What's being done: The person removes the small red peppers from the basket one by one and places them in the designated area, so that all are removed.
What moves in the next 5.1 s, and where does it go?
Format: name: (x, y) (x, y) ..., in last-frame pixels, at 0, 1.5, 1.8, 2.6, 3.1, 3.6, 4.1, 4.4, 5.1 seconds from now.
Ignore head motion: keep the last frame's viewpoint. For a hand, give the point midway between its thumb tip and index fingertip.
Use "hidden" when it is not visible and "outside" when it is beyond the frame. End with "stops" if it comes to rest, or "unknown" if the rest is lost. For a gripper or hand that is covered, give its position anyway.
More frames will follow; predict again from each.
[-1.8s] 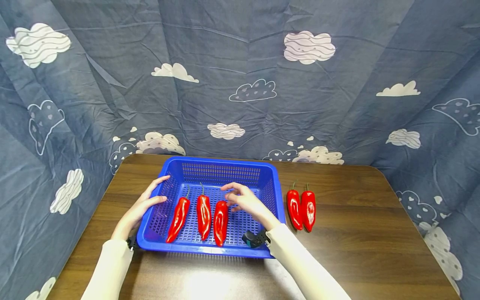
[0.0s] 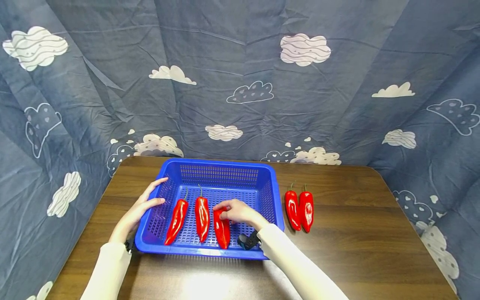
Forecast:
small red pepper: (222, 227) (223, 206) (228, 205) (249, 202) (259, 200) (269, 200) (278, 202) (283, 203) (294, 206)
right hand: (225, 213) (228, 192) (232, 190) (254, 186) (263, 185) (274, 185) (284, 187) (289, 188) (300, 190)

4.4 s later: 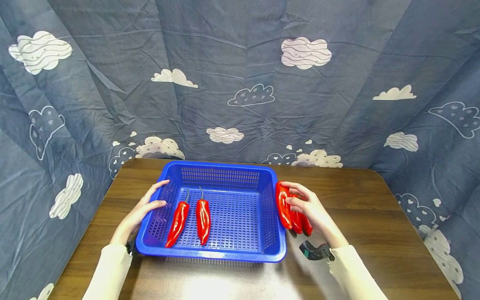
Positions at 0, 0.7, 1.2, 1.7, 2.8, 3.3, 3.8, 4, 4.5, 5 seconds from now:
small red pepper: (283, 206) (295, 208) (305, 209) (313, 210) (323, 213) stops
right hand: (290, 190) (301, 192) (310, 195) (319, 195) (329, 200) (330, 201) (328, 201) (329, 200) stops

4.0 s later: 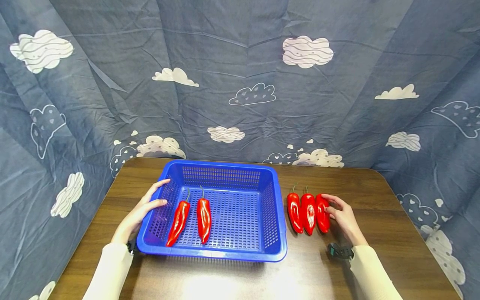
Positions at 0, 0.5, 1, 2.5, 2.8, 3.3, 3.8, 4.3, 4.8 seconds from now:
right hand: (330, 200) (332, 201) (334, 200) (295, 184) (288, 181) (273, 181) (256, 187) (241, 191) (228, 193)

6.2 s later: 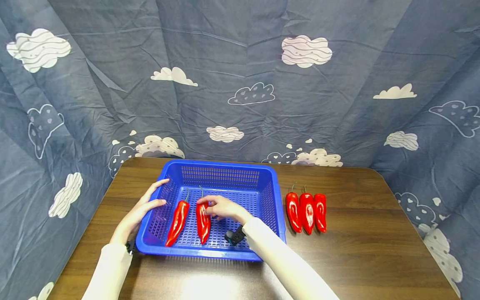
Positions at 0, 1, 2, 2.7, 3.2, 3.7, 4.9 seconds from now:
small red pepper: (203, 221) (207, 218) (218, 205) (229, 200) (244, 198) (254, 197) (278, 196)
right hand: (209, 208) (211, 207) (221, 195) (233, 189) (248, 187) (259, 186) (284, 184)

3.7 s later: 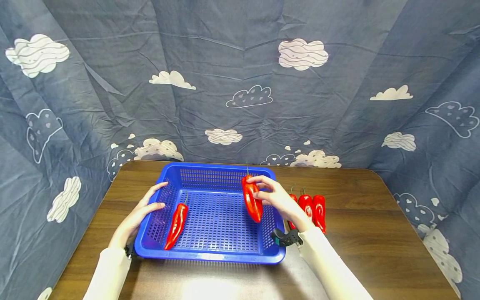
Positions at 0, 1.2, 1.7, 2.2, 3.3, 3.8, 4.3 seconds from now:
small red pepper: (253, 199) (277, 198) (285, 199) (293, 200) (312, 201) (318, 203) (324, 205)
right hand: (257, 188) (282, 186) (291, 186) (299, 187) (316, 189) (322, 191) (330, 192)

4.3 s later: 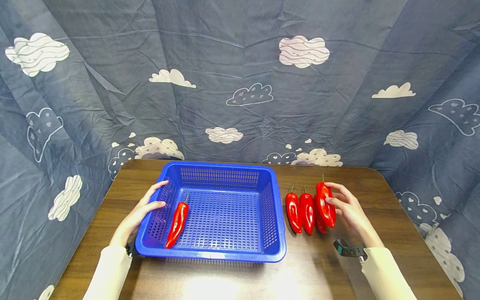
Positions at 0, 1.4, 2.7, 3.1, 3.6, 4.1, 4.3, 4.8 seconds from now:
small red pepper: (325, 204) (338, 212) (334, 215) stops
right hand: (331, 190) (341, 197) (342, 201) (345, 197) (337, 191) (322, 188) (315, 186) (304, 184)

